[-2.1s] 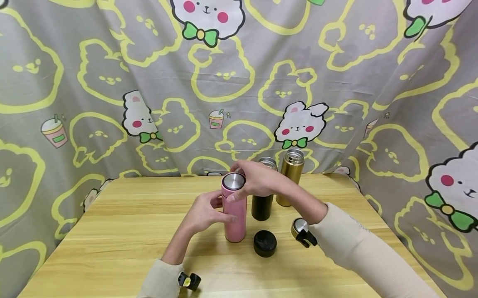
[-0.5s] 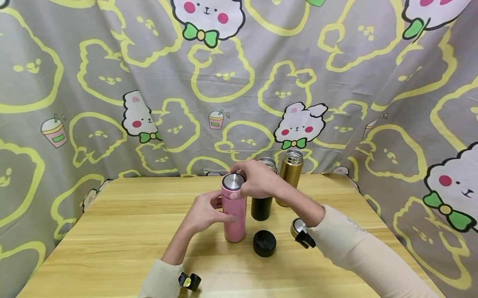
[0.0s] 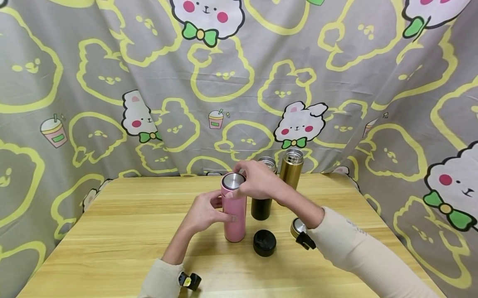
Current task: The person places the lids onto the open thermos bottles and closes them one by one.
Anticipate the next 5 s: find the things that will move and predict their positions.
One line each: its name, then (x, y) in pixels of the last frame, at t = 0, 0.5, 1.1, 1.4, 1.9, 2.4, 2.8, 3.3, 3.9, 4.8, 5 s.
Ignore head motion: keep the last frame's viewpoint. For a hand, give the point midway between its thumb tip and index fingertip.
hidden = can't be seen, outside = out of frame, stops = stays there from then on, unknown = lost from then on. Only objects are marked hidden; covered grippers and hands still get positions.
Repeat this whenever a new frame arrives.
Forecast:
pink thermos bottle: (235, 217) (234, 217) (235, 217) (235, 217) (235, 218) (235, 217) (234, 218) (235, 218) (235, 218) (227, 214) (223, 210)
pink lid with steel top: (233, 185) (234, 184) (233, 185) (234, 185) (233, 184) (234, 185) (234, 186) (234, 186) (235, 185) (226, 181) (221, 178)
left hand: (235, 206) (235, 208) (236, 208) (236, 207) (237, 208) (237, 208) (236, 208) (237, 208) (237, 209) (230, 204) (224, 201)
right hand: (231, 187) (231, 183) (233, 186) (232, 186) (233, 186) (231, 187) (231, 187) (231, 187) (234, 185) (250, 200) (252, 202)

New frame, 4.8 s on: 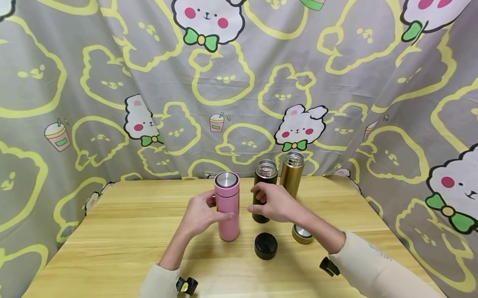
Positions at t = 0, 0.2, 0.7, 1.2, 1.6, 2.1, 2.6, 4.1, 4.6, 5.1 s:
pink thermos bottle: (228, 216) (223, 213) (200, 199) (159, 191) (137, 193) (132, 194) stops
pink lid with steel top: (226, 184) (222, 180) (197, 168) (153, 159) (130, 163) (120, 164) stops
left hand: (231, 206) (225, 203) (201, 190) (157, 182) (136, 185) (129, 185) (128, 186) (170, 206) (192, 201) (203, 202)
right hand: (250, 202) (252, 205) (258, 206) (261, 213) (265, 219) (270, 221) (269, 221) (256, 228) (255, 240) (258, 250)

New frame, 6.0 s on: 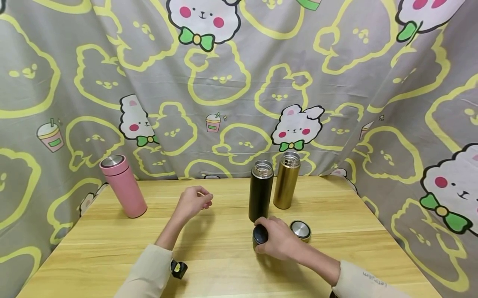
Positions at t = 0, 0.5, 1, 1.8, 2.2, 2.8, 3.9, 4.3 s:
black lid: (261, 236) (263, 234) (264, 234) (265, 237) (264, 237) (267, 235) (269, 225) (274, 205)
black thermos bottle: (260, 193) (260, 193) (260, 193) (260, 193) (259, 194) (245, 199) (239, 212) (239, 212)
left hand: (210, 198) (230, 192) (254, 183) (264, 190) (263, 190) (249, 198) (243, 211) (243, 211)
right hand: (256, 240) (259, 238) (261, 238) (262, 241) (262, 241) (264, 240) (265, 229) (269, 207)

